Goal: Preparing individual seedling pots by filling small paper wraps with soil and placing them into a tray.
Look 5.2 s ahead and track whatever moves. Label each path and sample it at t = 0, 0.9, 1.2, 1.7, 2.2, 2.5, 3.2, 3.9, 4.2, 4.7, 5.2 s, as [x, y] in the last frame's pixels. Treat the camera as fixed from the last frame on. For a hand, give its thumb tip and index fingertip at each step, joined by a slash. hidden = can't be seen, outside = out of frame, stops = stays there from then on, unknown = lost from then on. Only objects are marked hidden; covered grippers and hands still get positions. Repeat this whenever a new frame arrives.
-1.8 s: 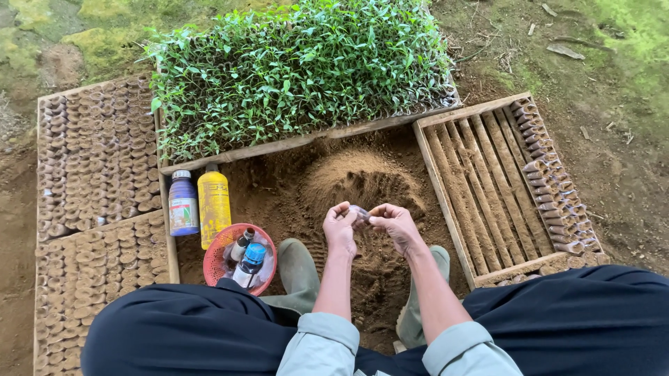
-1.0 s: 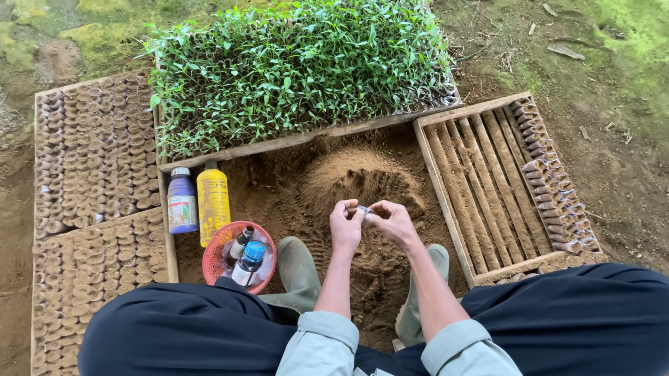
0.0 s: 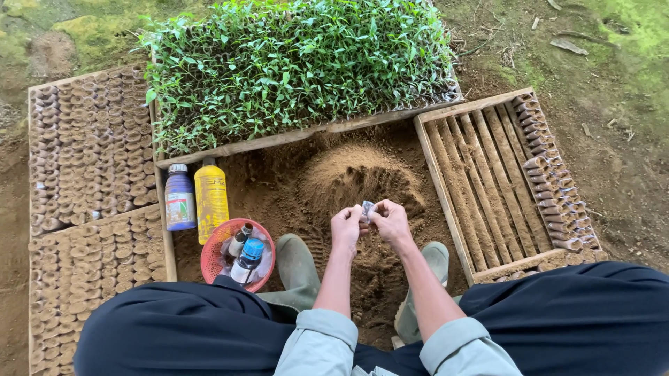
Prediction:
small translucent seedling wrap: [367, 210] [364, 216] [362, 215] [364, 217] [349, 216] stops
left hand: [358, 205]/[362, 212] [358, 208]/[361, 212] [356, 208]/[360, 211] [356, 207]/[360, 210] [337, 207]/[342, 211] [331, 207]/[334, 210] [335, 206]/[338, 208] stops
right hand: [370, 216]/[371, 213] [366, 213]/[368, 213] [365, 215]/[368, 211] [363, 216]/[368, 206] [374, 217]/[382, 210] [354, 264]/[366, 236] [368, 217]/[369, 214] [359, 205]/[356, 200] [367, 227]/[377, 229] [359, 239]/[362, 234] [353, 212]/[350, 204]

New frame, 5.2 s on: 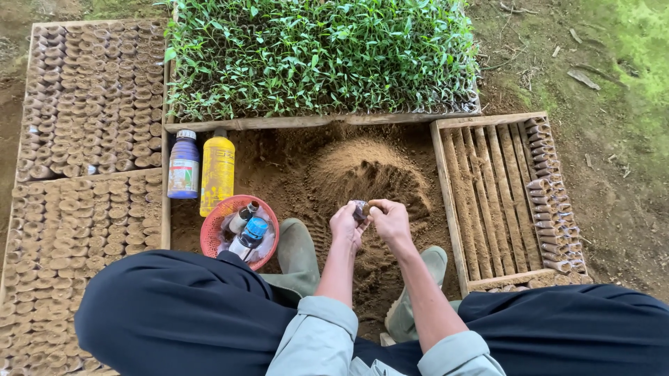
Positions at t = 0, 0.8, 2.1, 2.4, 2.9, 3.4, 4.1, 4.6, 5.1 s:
left hand: [349, 200]/[352, 205] [354, 201]/[356, 205] [343, 199]/[357, 196] [349, 197]/[363, 193] [351, 200]/[361, 198] [354, 197]/[366, 194] [358, 198]/[367, 197] [349, 196]/[360, 191] [348, 197]/[357, 191]
right hand: [373, 210]/[369, 201] [365, 217]/[367, 218] [366, 246]/[364, 245] [386, 208]/[387, 204] [362, 208]/[355, 200] [377, 204]/[372, 195] [384, 206]/[383, 200] [374, 216]/[383, 197] [360, 237]/[355, 227]

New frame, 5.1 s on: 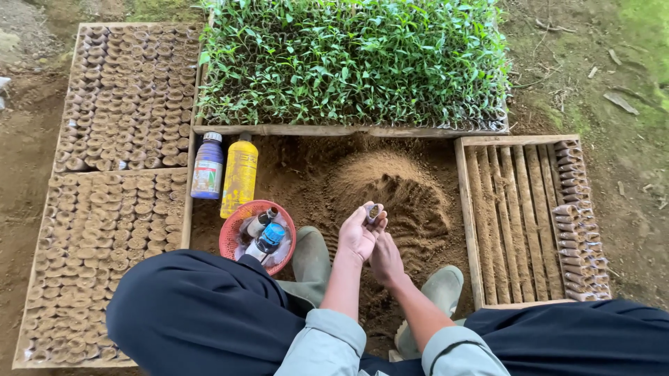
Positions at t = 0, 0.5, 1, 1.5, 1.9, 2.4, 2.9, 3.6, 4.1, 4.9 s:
right hand: [370, 249]/[365, 238] [394, 206]/[394, 203] [384, 213]/[379, 202] [375, 223]/[373, 218] [379, 216]/[383, 205] [390, 223]/[395, 217] [373, 265]/[369, 258] [377, 205]/[382, 209] [384, 210]/[384, 205] [380, 212]/[373, 208]

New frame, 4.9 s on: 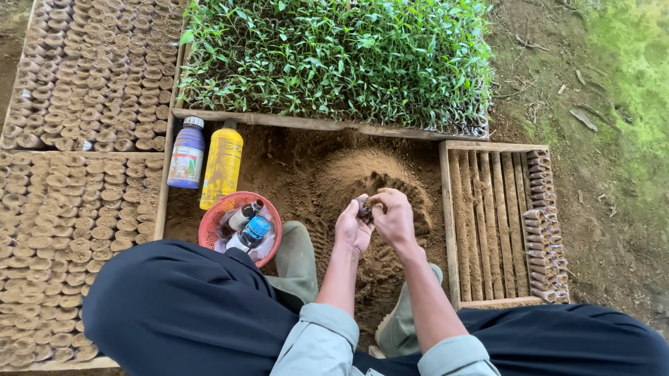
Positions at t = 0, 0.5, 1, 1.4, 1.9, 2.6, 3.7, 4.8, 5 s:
small translucent seedling wrap: [364, 208] [365, 208] [364, 208] [357, 207] [360, 206] [364, 205] [368, 210] [400, 222] [418, 227]
left hand: [352, 199]/[362, 194] [351, 199]/[363, 195] [350, 202]/[363, 198] [345, 203]/[359, 198] [347, 200]/[361, 197] [353, 199]/[363, 194] [359, 201]/[370, 198] [386, 214]/[394, 209] [405, 218]/[414, 215]
right hand: [376, 208]/[370, 203] [376, 210]/[377, 204] [372, 204]/[378, 197] [362, 247]/[364, 236] [366, 257]/[363, 254] [372, 204]/[368, 198] [371, 208]/[372, 202] [417, 221]/[420, 214] [427, 225]/[431, 217]

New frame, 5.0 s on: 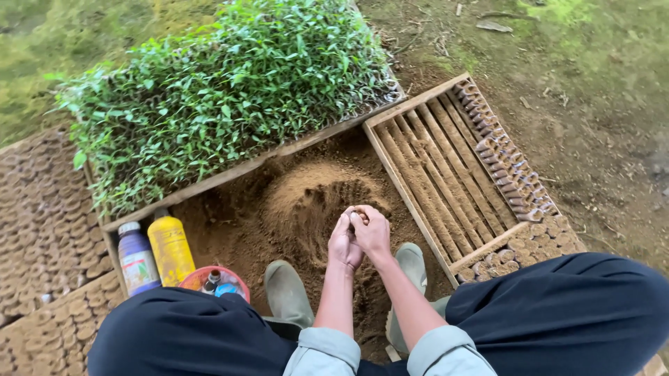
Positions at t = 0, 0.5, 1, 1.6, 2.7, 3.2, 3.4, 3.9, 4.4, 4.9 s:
small translucent seedling wrap: [355, 218] [419, 197] [484, 136] [479, 129] hidden hidden hidden hidden hidden hidden
left hand: [343, 214]/[350, 207] [411, 191]/[416, 191] [444, 148]/[442, 150] [476, 117]/[481, 125] [334, 222]/[334, 220] [305, 233]/[316, 240] [307, 239]/[313, 242] [280, 262]/[283, 259] [225, 332]/[218, 333] [226, 315]/[224, 315]
right hand: [358, 214]/[360, 204] [423, 190]/[418, 184] [491, 135]/[492, 131] [481, 132]/[480, 131] [350, 205]/[351, 215] [327, 222]/[333, 235] [328, 227]/[327, 228] [286, 240]/[289, 239] [249, 289]/[244, 289] [237, 286]/[235, 286]

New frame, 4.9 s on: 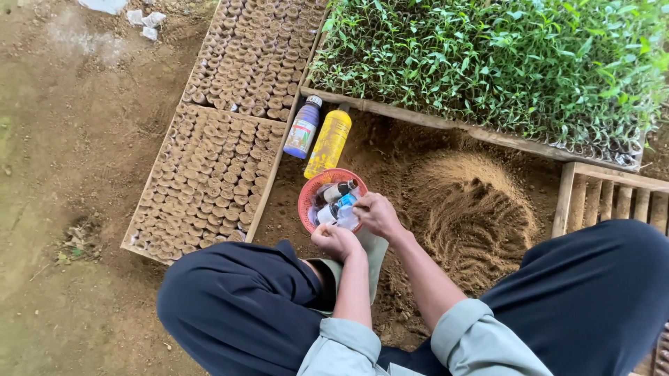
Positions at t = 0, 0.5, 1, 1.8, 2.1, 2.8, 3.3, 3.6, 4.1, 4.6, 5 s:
small translucent seedling wrap: [348, 215] [348, 207] [351, 206] [401, 192] [432, 197] [483, 216] [473, 211] [468, 209] [468, 213] [474, 212] [479, 215]
left hand: [326, 226]/[323, 225] [352, 207]/[341, 209] [339, 210]/[341, 212] [398, 198]/[397, 196] [421, 195]/[424, 195] [475, 204]/[472, 208] [462, 199]/[461, 203] [459, 200]/[458, 202] [461, 201]/[459, 204] [470, 209]/[465, 211] [475, 218]/[476, 215]
right hand: [355, 212]/[353, 211] [358, 211]/[355, 207] [365, 203]/[362, 199] [408, 195]/[406, 194] [437, 210]/[436, 205] [499, 215]/[494, 220] [483, 219]/[479, 225] [479, 214]/[474, 220] [477, 222]/[475, 219] [480, 219]/[480, 218] [471, 222]/[475, 221]

